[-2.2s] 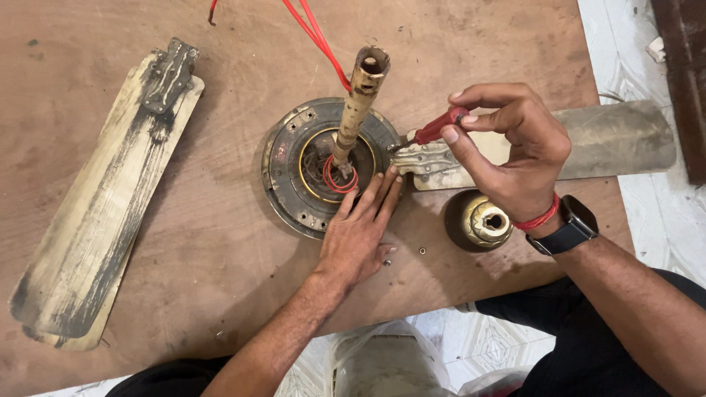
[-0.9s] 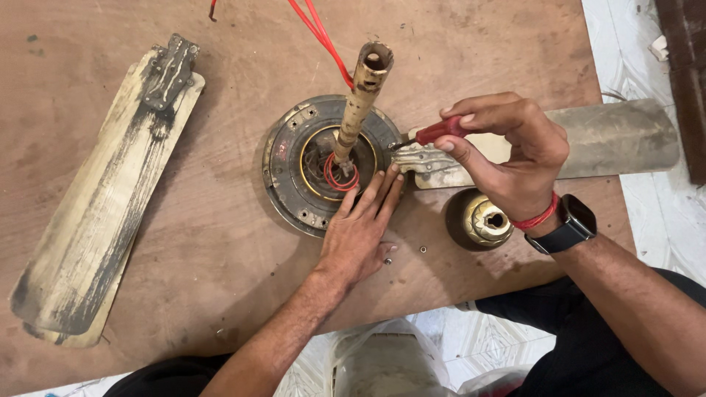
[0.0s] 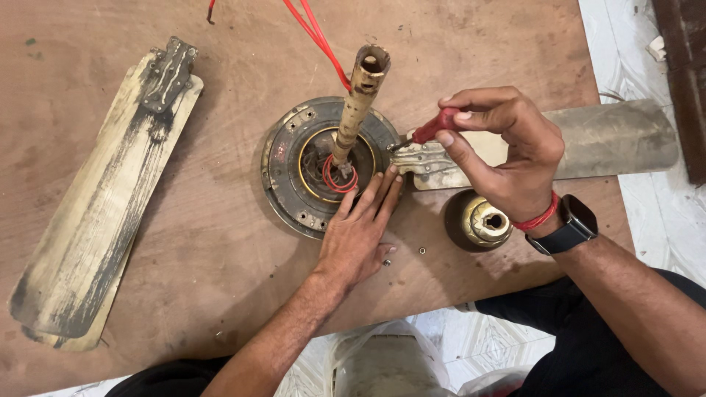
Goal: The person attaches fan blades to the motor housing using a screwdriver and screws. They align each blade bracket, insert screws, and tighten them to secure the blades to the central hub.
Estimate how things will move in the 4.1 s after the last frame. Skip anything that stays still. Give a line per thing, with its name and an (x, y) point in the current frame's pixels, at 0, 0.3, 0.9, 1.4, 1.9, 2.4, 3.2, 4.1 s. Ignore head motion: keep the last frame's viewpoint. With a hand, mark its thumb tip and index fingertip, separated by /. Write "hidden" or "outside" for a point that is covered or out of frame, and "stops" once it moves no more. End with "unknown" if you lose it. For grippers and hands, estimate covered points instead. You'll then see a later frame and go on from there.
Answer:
right hand: (441, 130)/(467, 123) (446, 135)/(466, 131) (446, 134)/(459, 127) (441, 131)/(453, 122) (443, 131)/(458, 119) (442, 132)/(460, 115) (436, 136)/(456, 121) (433, 136)/(448, 123)

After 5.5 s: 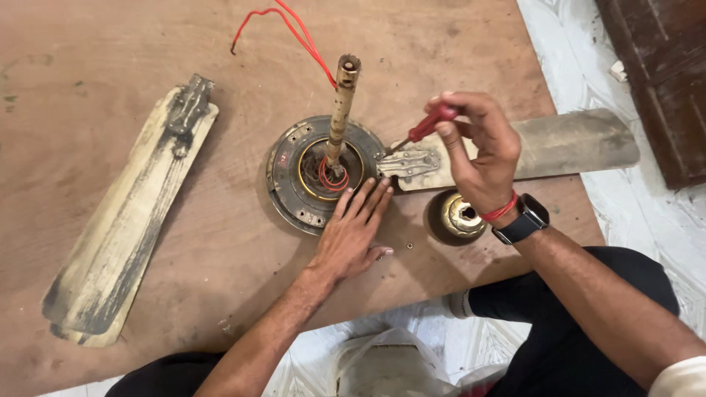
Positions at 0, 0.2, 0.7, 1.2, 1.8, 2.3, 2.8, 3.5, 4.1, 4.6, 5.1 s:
red-handled screwdriver: (420, 130) (463, 136) (508, 199) (498, 191) (482, 199) (479, 227) (449, 243) (457, 155) (427, 160) (419, 165) (418, 166)
small metal screw: (384, 255) (384, 255) (384, 255) (384, 255) (384, 255) hidden hidden hidden (395, 168) (388, 169) (388, 170)
left hand: (390, 257)/(386, 187) (384, 259)/(383, 199) (366, 256)/(360, 214) (363, 265)/(352, 217) (356, 256)/(344, 211) (357, 249)/(343, 212) (357, 240)/(345, 216) (332, 235)/(341, 221) (333, 235)/(344, 227) (339, 235)/(344, 229) (340, 236)/(347, 229)
right hand: (438, 125)/(445, 98) (474, 120)/(480, 98) (475, 198)/(462, 179) (470, 214)/(485, 186) (460, 223)/(459, 183) (443, 219)/(433, 212) (396, 252)/(392, 249) (422, 158)/(416, 149) (405, 171)/(396, 159) (400, 172)/(393, 162) (399, 173)/(393, 164)

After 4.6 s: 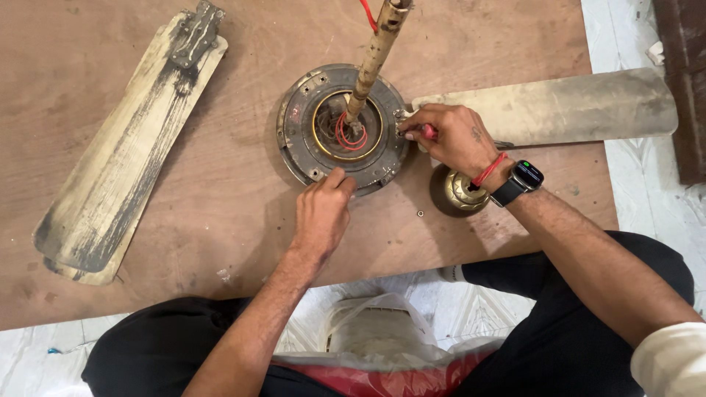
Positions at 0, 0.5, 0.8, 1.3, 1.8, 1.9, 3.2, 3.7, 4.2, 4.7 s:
red-handled screwdriver: (432, 132) (431, 133) (431, 134) (430, 136) (429, 136) (429, 134) (460, 92) (445, 98) (435, 103) (433, 102)
right hand: (411, 137)/(405, 127) (410, 139)/(406, 128) (410, 138)/(407, 129) (411, 139)/(404, 129) (404, 139)/(406, 129) (403, 139)/(407, 129) (444, 102)/(466, 62) (451, 100)/(462, 65) (445, 99)/(453, 68) (443, 98)/(453, 70)

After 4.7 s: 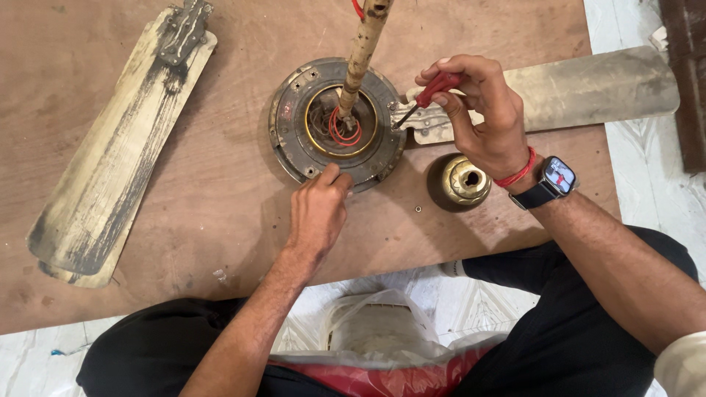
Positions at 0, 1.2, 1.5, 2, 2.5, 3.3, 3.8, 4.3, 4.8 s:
red-handled screwdriver: (427, 96) (426, 108) (423, 110) (422, 106) (418, 96) stops
right hand: (438, 92)/(447, 62) (438, 103)/(450, 81) (443, 111)/(452, 86) (438, 102)/(449, 81) (429, 96)/(440, 65) (433, 92)/(442, 63) (431, 94)/(439, 65) (424, 96)/(437, 68) (435, 86)/(441, 67)

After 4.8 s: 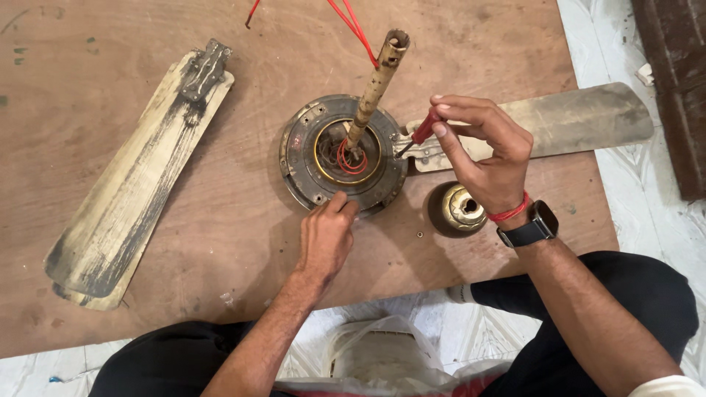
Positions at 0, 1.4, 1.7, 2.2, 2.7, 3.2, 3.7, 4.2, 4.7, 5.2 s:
right hand: (437, 123)/(442, 106) (438, 127)/(445, 111) (435, 126)/(449, 115) (434, 127)/(451, 117) (435, 129)/(451, 123) (437, 127)/(449, 121) (436, 127)/(449, 122) (436, 127)/(446, 120) stops

